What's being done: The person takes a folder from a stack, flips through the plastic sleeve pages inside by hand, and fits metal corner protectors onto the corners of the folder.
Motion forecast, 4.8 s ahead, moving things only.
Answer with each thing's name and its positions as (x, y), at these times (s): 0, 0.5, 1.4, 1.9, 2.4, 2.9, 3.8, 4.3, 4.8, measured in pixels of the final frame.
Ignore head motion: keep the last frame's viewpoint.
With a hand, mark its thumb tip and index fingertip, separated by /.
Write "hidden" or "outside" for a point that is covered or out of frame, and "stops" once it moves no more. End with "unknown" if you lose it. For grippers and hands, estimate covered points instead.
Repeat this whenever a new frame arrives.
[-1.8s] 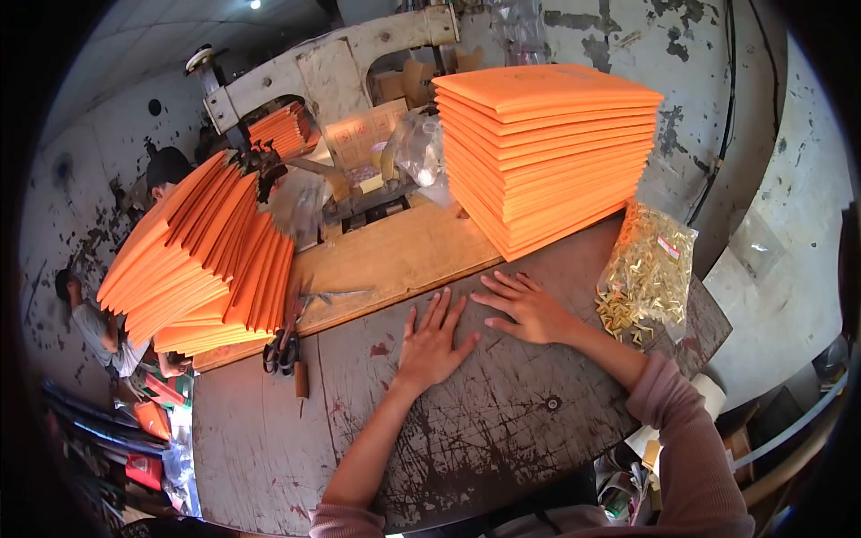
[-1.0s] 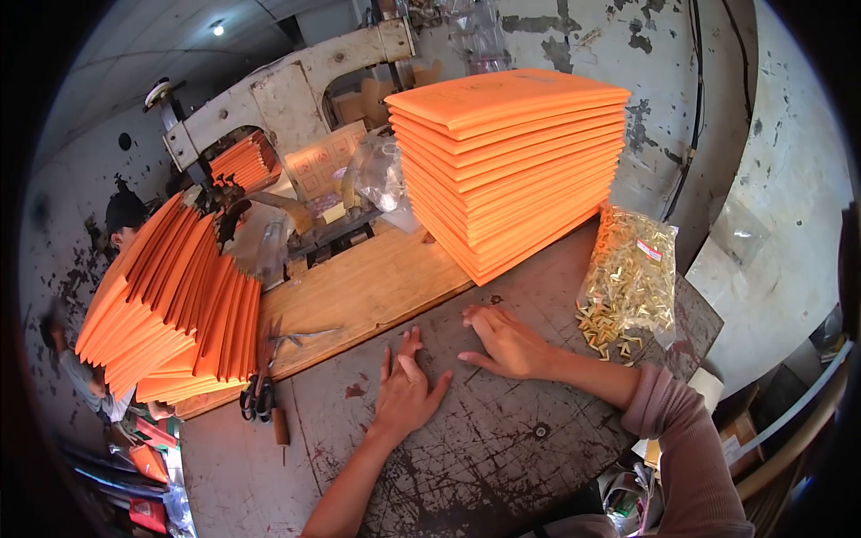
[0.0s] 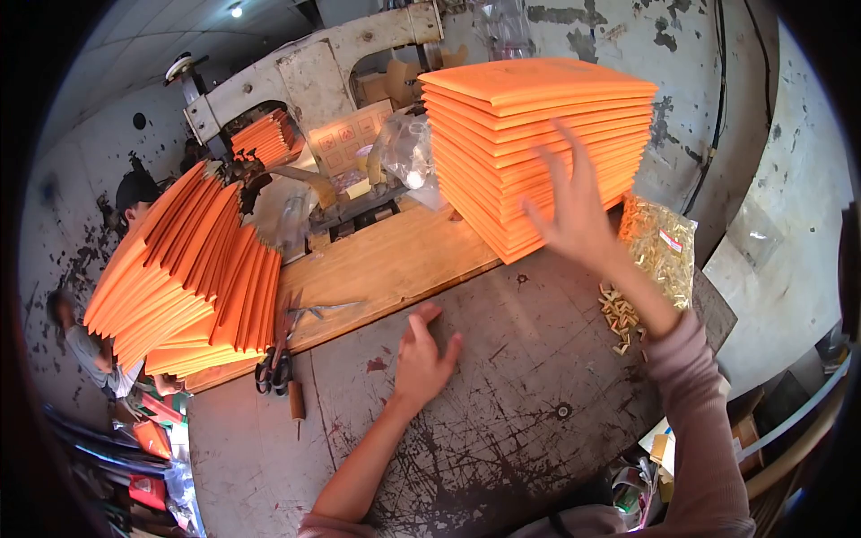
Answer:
orange folder with plastic sleeves: (535, 79) (535, 79) (535, 79) (532, 78) (534, 77) (524, 87) (465, 310) (459, 314) (408, 221)
left hand: (459, 339)/(436, 312) (437, 326)/(416, 306) (442, 330)/(423, 308) (444, 330)/(426, 308) (444, 330)/(429, 310) (442, 323)/(430, 307) (346, 319)/(366, 294) (294, 347)/(330, 295) (267, 303)/(283, 254)
right hand: (527, 196)/(537, 147) (543, 125)/(541, 83) (539, 107)/(556, 83) (536, 99)/(544, 86) (491, 106)/(500, 84) (508, 120)/(512, 95) (491, 362)/(449, 352) (488, 236)/(514, 195) (574, 174)/(605, 220)

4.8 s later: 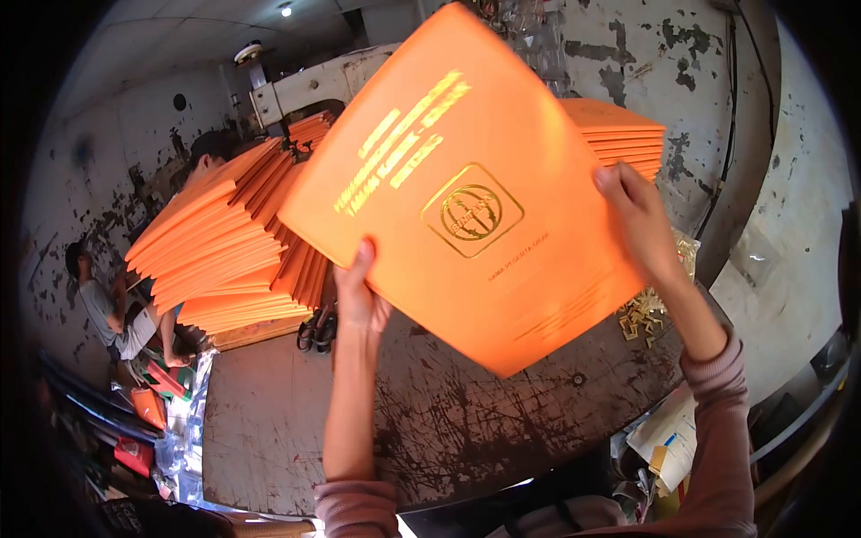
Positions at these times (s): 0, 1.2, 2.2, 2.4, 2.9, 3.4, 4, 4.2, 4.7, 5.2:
orange folder with plastic sleeves: (474, 202) (542, 238) (522, 345) (522, 348) (525, 349) (529, 367) (526, 358) (525, 359) (523, 360) (528, 368)
left hand: (365, 238)/(372, 212) (421, 258)/(399, 224) (444, 309)/(451, 313) (456, 317)/(458, 317) (470, 333)/(468, 304) (490, 349)/(496, 309) (478, 355)/(508, 342) (474, 360)/(508, 351) (472, 359)/(501, 358) (471, 345)/(491, 343)
right hand: (594, 170)/(614, 203) (605, 259)/(660, 152) (537, 300)/(536, 263) (533, 307)/(529, 276) (539, 316)/(524, 294) (544, 322)/(528, 305) (551, 337)/(539, 316) (554, 346)/(544, 326) (555, 357)/(549, 347) (544, 354)/(517, 338)

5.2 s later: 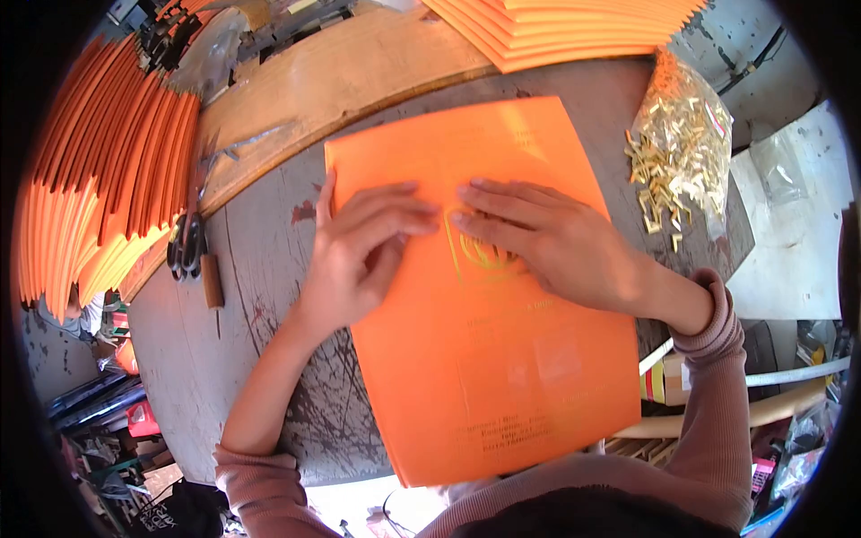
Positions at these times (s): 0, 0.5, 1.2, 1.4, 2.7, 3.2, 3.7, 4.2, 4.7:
orange folder with plastic sleeves: (491, 289) (490, 309) (496, 312) (498, 311) (496, 312) (491, 306) (494, 304) (494, 304) (487, 298)
left hand: (386, 235)/(422, 232) (386, 222)/(414, 221) (384, 220)/(416, 219) (382, 222)/(413, 219) (387, 223)/(414, 218) (391, 224)/(414, 219) (388, 225)/(414, 219) (390, 224)/(415, 218) (403, 256)/(435, 213)
right hand: (520, 252)/(471, 224) (558, 421)/(536, 387) (528, 473)/(545, 426) (455, 499)/(460, 447) (527, 488)/(538, 421) (485, 450)/(488, 384) (499, 437)/(523, 352) (550, 437)/(540, 364) (497, 307)/(450, 231)

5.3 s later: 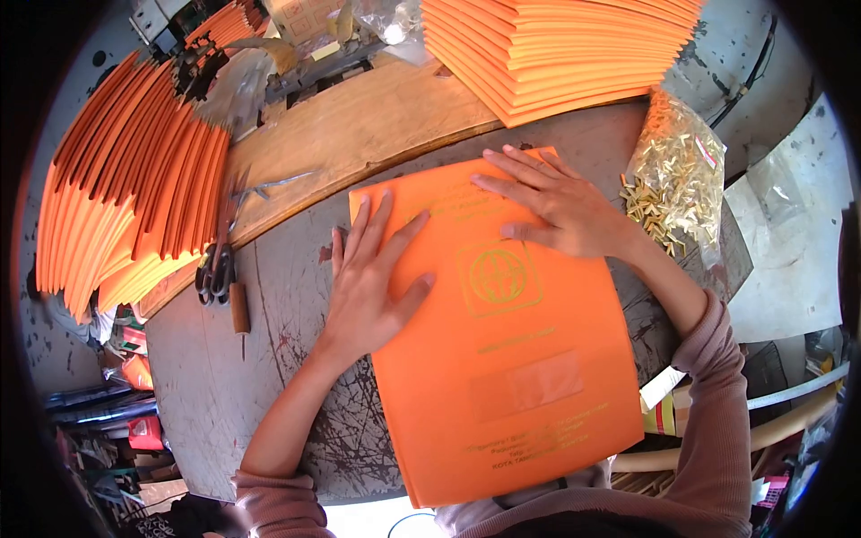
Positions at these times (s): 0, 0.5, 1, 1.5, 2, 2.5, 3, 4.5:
orange folder with plastic sleeves: (498, 325) (499, 328) (507, 326) (487, 334) (504, 323) (496, 348) (476, 241) (466, 238)
left hand: (422, 278)/(420, 218) (422, 278)/(421, 218) (528, 481)/(584, 446) (436, 462)/(516, 436) (342, 347)/(401, 283) (311, 357)/(363, 260) (286, 238)/(299, 231) (306, 235)/(318, 226)
right hand: (504, 236)/(483, 180) (518, 192)/(523, 150) (522, 193)/(528, 150) (550, 186)/(570, 168) (655, 312)/(677, 309) (664, 388)/(669, 377) (672, 218)/(652, 164) (582, 179)/(581, 200)

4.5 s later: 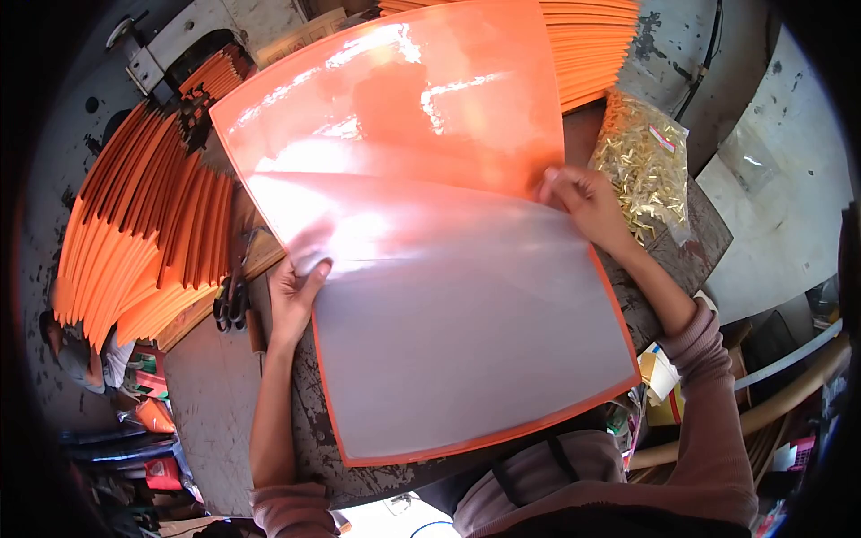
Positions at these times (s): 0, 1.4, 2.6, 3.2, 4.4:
left hand: (311, 259)/(321, 251) (310, 251)/(320, 249) (316, 255)/(322, 251) (298, 257)/(292, 242) (301, 267)/(303, 250)
right hand: (539, 185)/(543, 203) (582, 257)/(596, 197) (589, 311)/(594, 247) (552, 379)/(500, 337) (540, 406)/(482, 356)

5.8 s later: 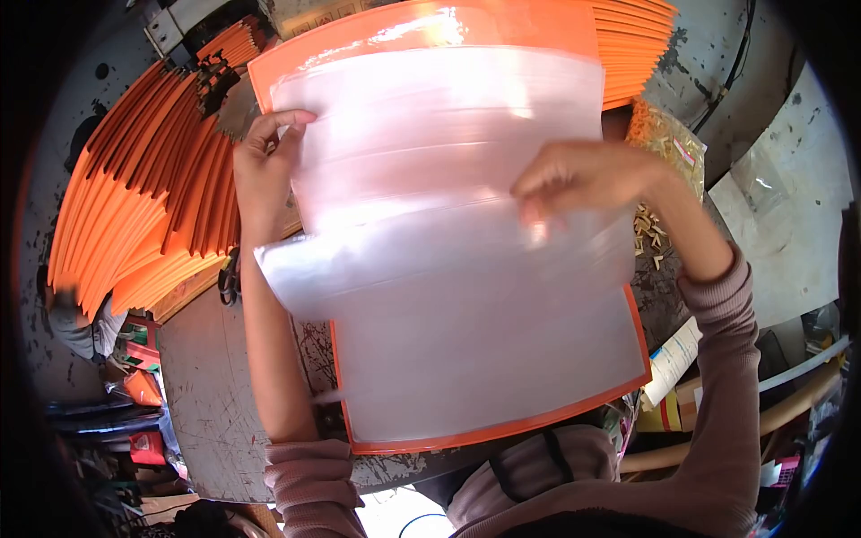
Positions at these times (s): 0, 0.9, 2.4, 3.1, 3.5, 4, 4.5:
left hand: (296, 129)/(301, 117) (307, 118)/(310, 114) (289, 116)/(299, 112) (279, 118)/(293, 121) (306, 130)/(303, 120) (283, 119)/(280, 113) (250, 132)/(264, 126)
right hand: (519, 230)/(543, 226) (529, 407)/(480, 364) (544, 426)/(480, 390) (493, 91)/(479, 94) (492, 60)/(475, 28) (524, 395)/(469, 353) (471, 57)/(481, 63)

